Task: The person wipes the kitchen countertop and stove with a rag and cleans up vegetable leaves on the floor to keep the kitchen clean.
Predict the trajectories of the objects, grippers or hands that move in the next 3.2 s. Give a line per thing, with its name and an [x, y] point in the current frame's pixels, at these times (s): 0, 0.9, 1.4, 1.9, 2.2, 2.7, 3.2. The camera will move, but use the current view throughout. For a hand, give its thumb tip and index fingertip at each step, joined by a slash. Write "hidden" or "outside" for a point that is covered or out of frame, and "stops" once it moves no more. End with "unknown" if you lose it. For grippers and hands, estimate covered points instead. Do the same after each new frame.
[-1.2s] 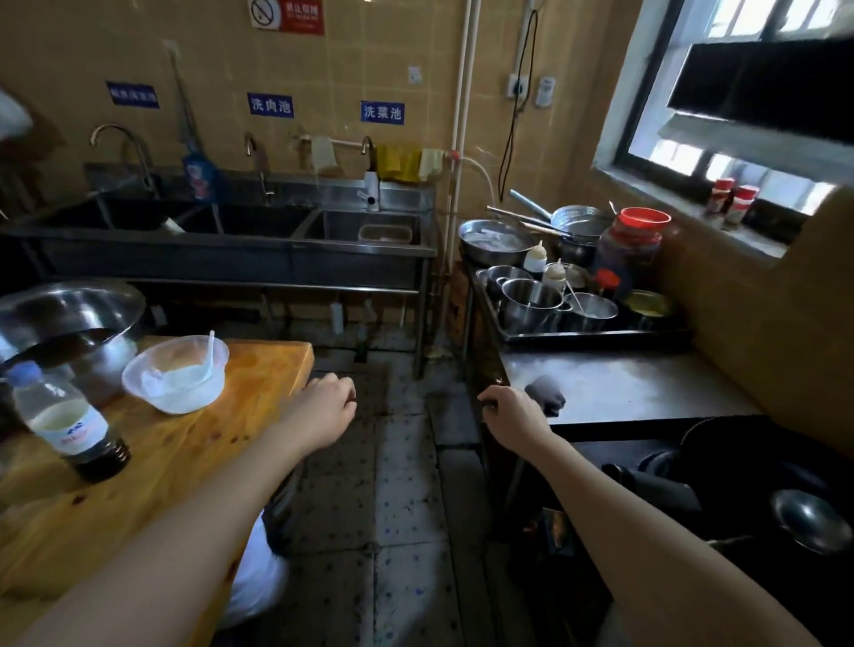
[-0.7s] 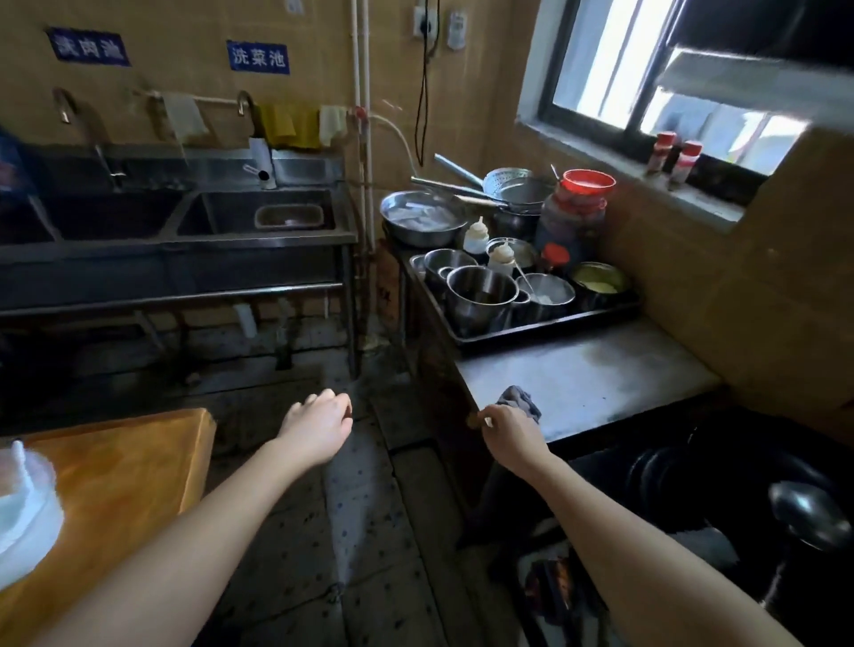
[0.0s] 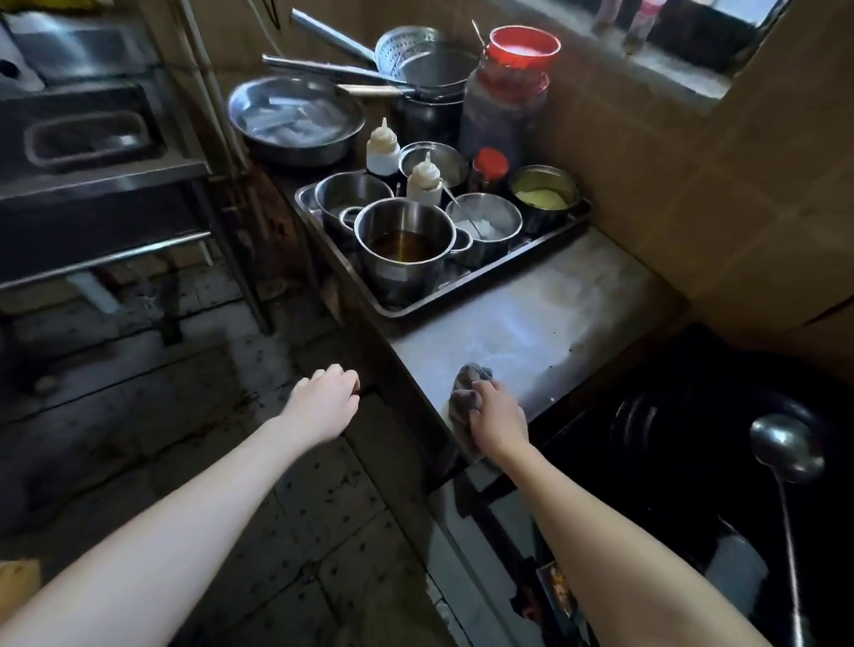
gray rag: [468, 391] [373, 319] [227, 275] [135, 200] [115, 176] [115, 164] [111, 178]
left hand: [355, 389]/[351, 385] [250, 325]/[250, 322] [25, 293]/[31, 295] outside outside outside outside
right hand: [480, 405]/[475, 379] [388, 312]/[369, 306] [232, 261]/[209, 260] [124, 177]/[109, 175] [103, 150]/[93, 150] [103, 136]/[96, 142] [96, 154]/[90, 150]

